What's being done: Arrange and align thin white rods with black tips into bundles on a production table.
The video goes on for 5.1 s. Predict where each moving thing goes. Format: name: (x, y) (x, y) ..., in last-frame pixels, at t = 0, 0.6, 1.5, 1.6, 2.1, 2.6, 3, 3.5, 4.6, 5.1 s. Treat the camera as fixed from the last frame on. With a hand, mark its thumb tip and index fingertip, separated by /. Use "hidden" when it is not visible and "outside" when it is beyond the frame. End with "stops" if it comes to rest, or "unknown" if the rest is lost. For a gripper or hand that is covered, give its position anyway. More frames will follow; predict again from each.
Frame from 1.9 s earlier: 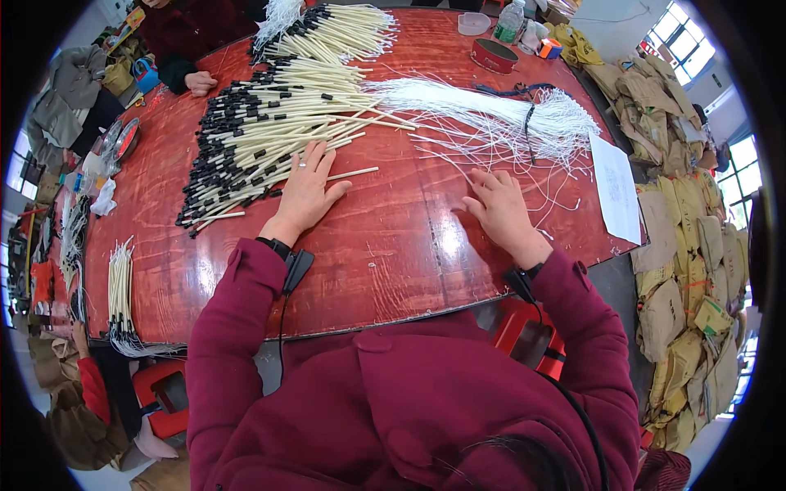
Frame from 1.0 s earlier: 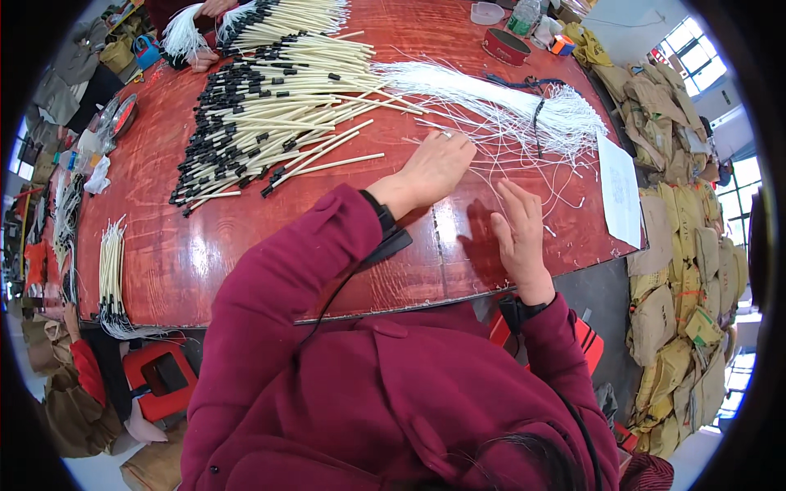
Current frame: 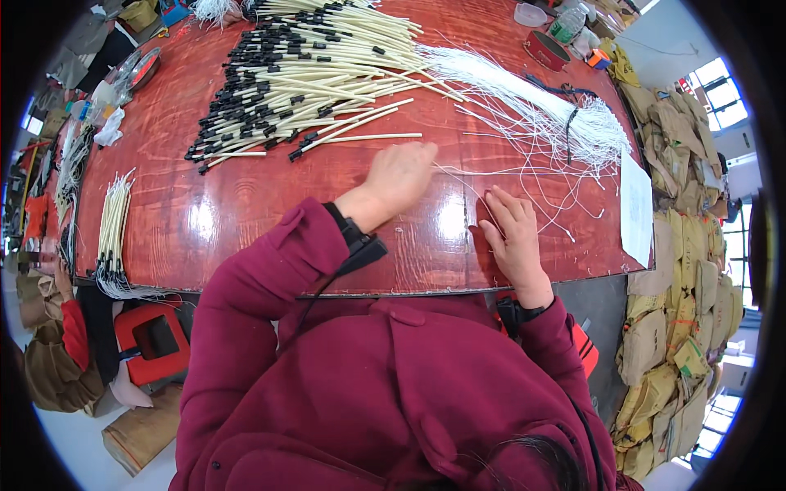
cream rod with black tip: (366, 137) (366, 137) (366, 137) (366, 137) (366, 137) (366, 137) (366, 137) (366, 137) (376, 130) (351, 150)
thin white string: (470, 189) (452, 207) (429, 219) (429, 220) (429, 226) (428, 228) (440, 211) (435, 213) (420, 212) (420, 212)
left hand: (429, 169)/(424, 163) (432, 200)/(432, 191) (360, 218)/(354, 213) (360, 218)/(354, 213) (348, 216)/(342, 213) (351, 216)/(343, 214) (344, 210)/(339, 214) (315, 210)/(309, 217) (382, 136)/(382, 131) (379, 156)/(384, 147)
right hand: (485, 224)/(488, 198) (479, 243)/(478, 219) (463, 246)/(462, 218) (459, 249)/(460, 215) (442, 274)/(455, 214) (447, 286)/(448, 228) unknown

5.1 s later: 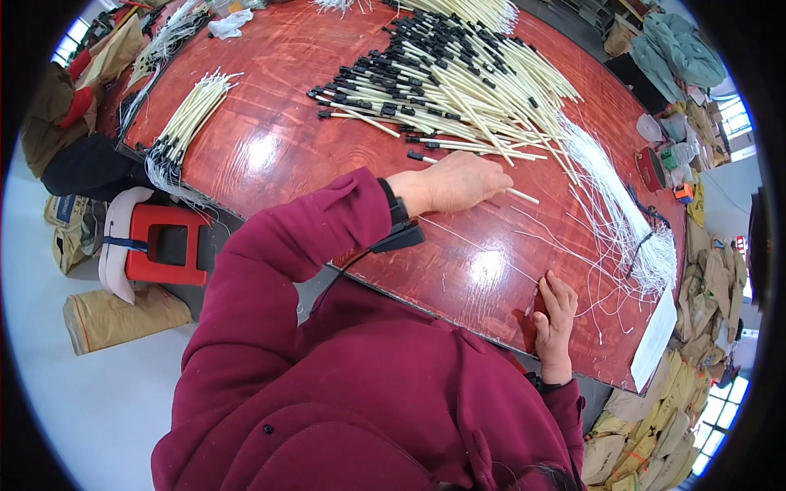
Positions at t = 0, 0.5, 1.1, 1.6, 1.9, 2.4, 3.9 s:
cream rod with black tip: (474, 176) (332, 191) (349, 189) (362, 190) (452, 242) (437, 236) (478, 327)
thin white string: (510, 265) (510, 265) (510, 265) (510, 265) (508, 271) (485, 263) (384, 273)
thin white string: (580, 257) (580, 257) (580, 257) (580, 257) (580, 257) (580, 257) (533, 249)
left hand: (496, 195)/(503, 189) (360, 195)/(366, 191) (373, 201)/(383, 196) (387, 206)/(396, 203) (474, 267)/(479, 262) (394, 193)/(386, 185) (430, 219)/(432, 218)

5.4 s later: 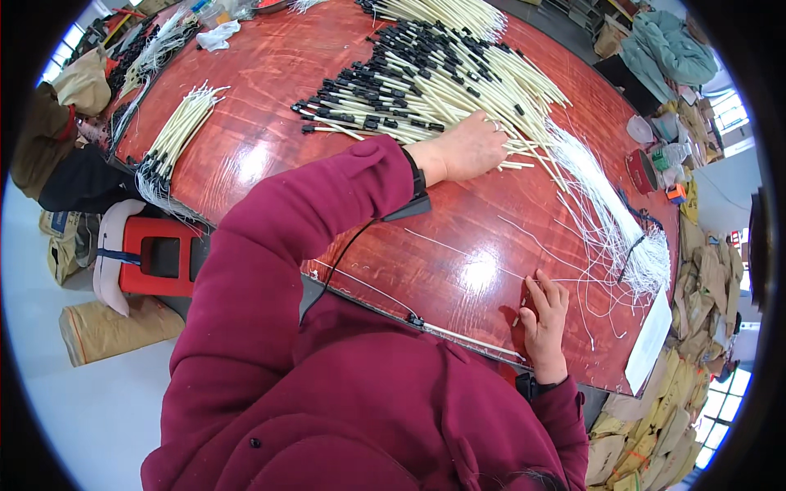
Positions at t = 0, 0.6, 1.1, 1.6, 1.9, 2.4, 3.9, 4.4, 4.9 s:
cream rod with black tip: hidden (466, 153) (309, 198) (327, 203) (329, 203) (437, 235) (459, 253) (465, 308) (463, 325)
thin white string: (504, 270) (504, 270) (504, 270) (504, 270) (504, 270) (507, 256) (495, 278) (365, 271) (308, 255)
left hand: (490, 160)/(489, 155) (497, 161)/(505, 159) (361, 212)/(365, 208) (371, 222)/(377, 216) (376, 225)/(378, 220) (478, 278)/(477, 274) (403, 229)/(396, 223) (220, 195)/(211, 190) (432, 306)/(434, 294)
right hand: (518, 306)/(531, 279) (510, 304)/(522, 276) (510, 304)/(523, 276) (514, 305)/(522, 276) (514, 305)/(521, 275) (473, 309)/(499, 263) (498, 280)/(503, 280) (513, 329)/(518, 321) (541, 287)/(549, 264)

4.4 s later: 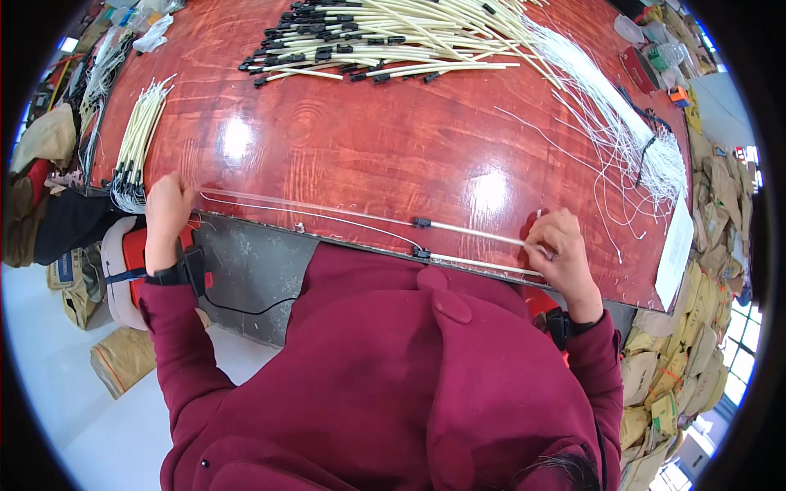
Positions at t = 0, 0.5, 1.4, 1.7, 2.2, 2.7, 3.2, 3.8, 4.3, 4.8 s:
cream rod with black tip: (474, 233) (474, 252) (480, 255) stops
cream rod with black tip: hidden hidden hidden hidden hidden (299, 67) (290, 119) (310, 139) (316, 137) (449, 167)
cream rod with black tip: hidden hidden hidden hidden hidden (367, 86) (343, 125) stops
thin white string: (356, 214) (290, 211) (368, 234) stops
thin white string: (571, 156) (571, 156) (529, 183) (523, 184) (507, 180) (507, 180) (507, 180) (507, 180) (507, 180) (524, 189)
left hand: (193, 181)/(184, 179) (437, 237)/(436, 223) (418, 156)/(411, 153) (403, 148)/(394, 152) (376, 126)/(366, 122) (324, 66)/(331, 61) (338, 120)/(344, 111) (355, 147)/(363, 138) (362, 149)/(371, 141) (500, 213)/(500, 205)
right hand: (532, 249)/(536, 240) (555, 199)/(559, 172) (528, 233)/(545, 182) (531, 233)/(545, 184) (533, 233)/(545, 183) (534, 231)/(546, 184) (531, 228)/(545, 183) (530, 226)/(545, 182) (529, 226)/(544, 182) (503, 237)/(526, 178)

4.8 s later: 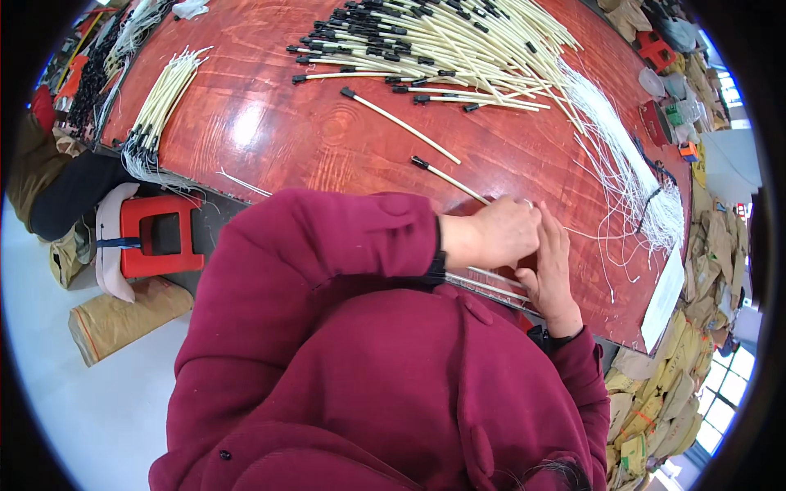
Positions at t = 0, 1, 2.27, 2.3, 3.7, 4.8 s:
cream rod with black tip: (467, 190) (481, 202) (489, 282) (489, 280) (493, 273) (493, 273)
thin white string: (543, 223) (540, 221) (329, 219) (328, 217) (390, 206) (390, 206)
thin white string: hidden hidden hidden hidden (546, 213) (520, 212)
left hand: (511, 242)/(512, 234) (412, 201)/(424, 174) (449, 280)/(460, 264) (449, 281)/(460, 264) (507, 195)/(505, 188) (424, 142)/(428, 135)
right hand: (511, 265)/(540, 213) (524, 221)/(528, 222) (576, 210)/(589, 185) (578, 204)/(592, 178) (529, 250)/(558, 207) (538, 264)/(562, 221)

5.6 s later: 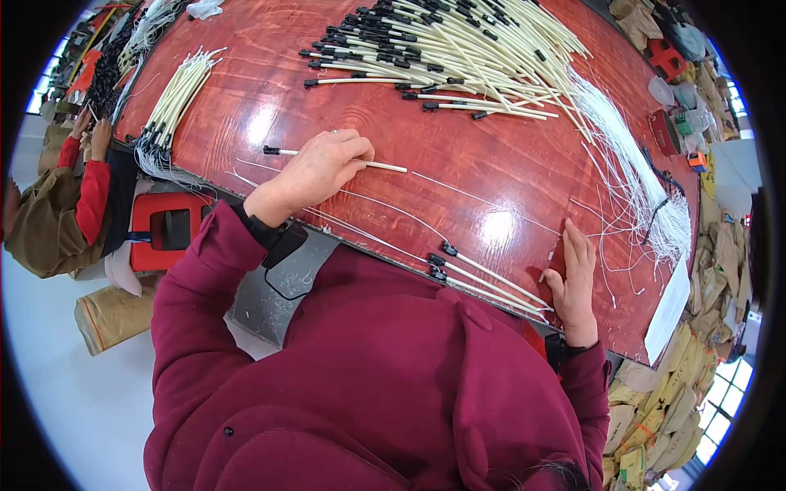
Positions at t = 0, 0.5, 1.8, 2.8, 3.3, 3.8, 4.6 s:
cream rod with black tip: (335, 158) (342, 159) (487, 215) (492, 271) stops
thin white string: (522, 216) (522, 216) (424, 191) (412, 206) (406, 215) stops
thin white string: hidden hidden hidden (569, 254) (552, 209) (516, 200) (531, 211)
left hand: (362, 164)/(365, 159) (368, 165)/(370, 159) (361, 129)/(351, 131) (536, 245)/(539, 234) (439, 178)/(440, 173) (384, 163)/(387, 156) (495, 139)/(496, 127)

